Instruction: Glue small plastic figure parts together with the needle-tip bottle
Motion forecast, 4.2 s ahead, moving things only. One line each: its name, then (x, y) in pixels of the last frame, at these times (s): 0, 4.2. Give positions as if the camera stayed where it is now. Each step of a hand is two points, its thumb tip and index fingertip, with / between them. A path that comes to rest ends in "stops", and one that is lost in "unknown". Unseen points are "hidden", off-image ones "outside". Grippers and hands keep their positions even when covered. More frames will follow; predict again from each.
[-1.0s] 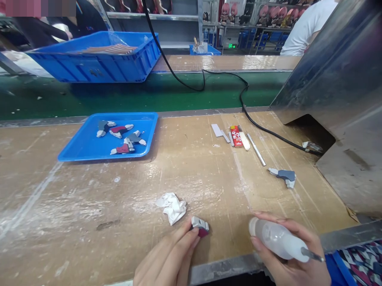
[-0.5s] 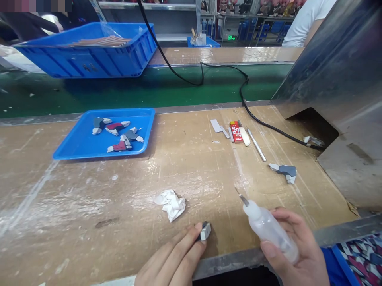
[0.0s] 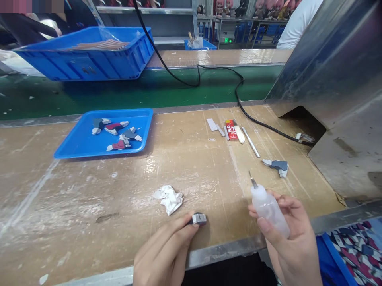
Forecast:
translucent needle-tip glue bottle: (269, 211) (251, 202)
left hand: (187, 235)/(196, 231) outside

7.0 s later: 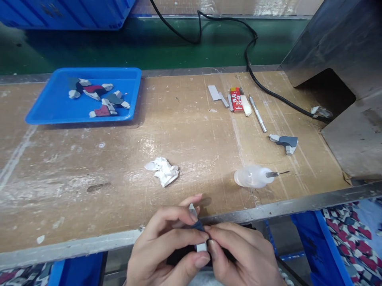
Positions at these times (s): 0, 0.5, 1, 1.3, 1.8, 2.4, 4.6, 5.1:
translucent needle-tip glue bottle: (253, 176) (253, 176) (253, 176) (253, 176) (253, 176) (253, 177) hidden (312, 208)
small grey, blue and maroon plastic figure part: (198, 230) (199, 208) (196, 207) (196, 209) (193, 212) (196, 214) stops
left hand: (204, 252)/(207, 242) (199, 225)/(209, 220) (196, 227)/(209, 221) (197, 228)/(208, 225) (197, 225)/(202, 223) (199, 219)/(206, 222) (201, 218)/(207, 219) (199, 219)/(204, 219)
right hand: (212, 241)/(200, 237) (213, 222)/(207, 234) (209, 223)/(209, 239) (204, 223)/(204, 241) (221, 226)/(211, 236) (235, 182)/(239, 170) unknown

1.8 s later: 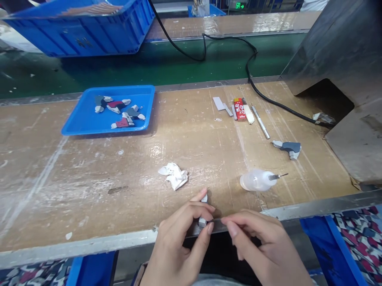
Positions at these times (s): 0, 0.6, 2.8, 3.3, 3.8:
translucent needle-tip glue bottle: (257, 180) (257, 180) hidden (312, 206) (297, 184)
small grey, blue and maroon plastic figure part: (203, 213) (205, 215) (207, 214) (205, 215) (201, 224)
left hand: (207, 225)/(212, 223) (209, 220)/(215, 222) (210, 219)/(215, 220) (209, 220)/(213, 219) (218, 233)/(210, 209)
right hand: (229, 226)/(220, 236) (241, 185)/(244, 174) unknown

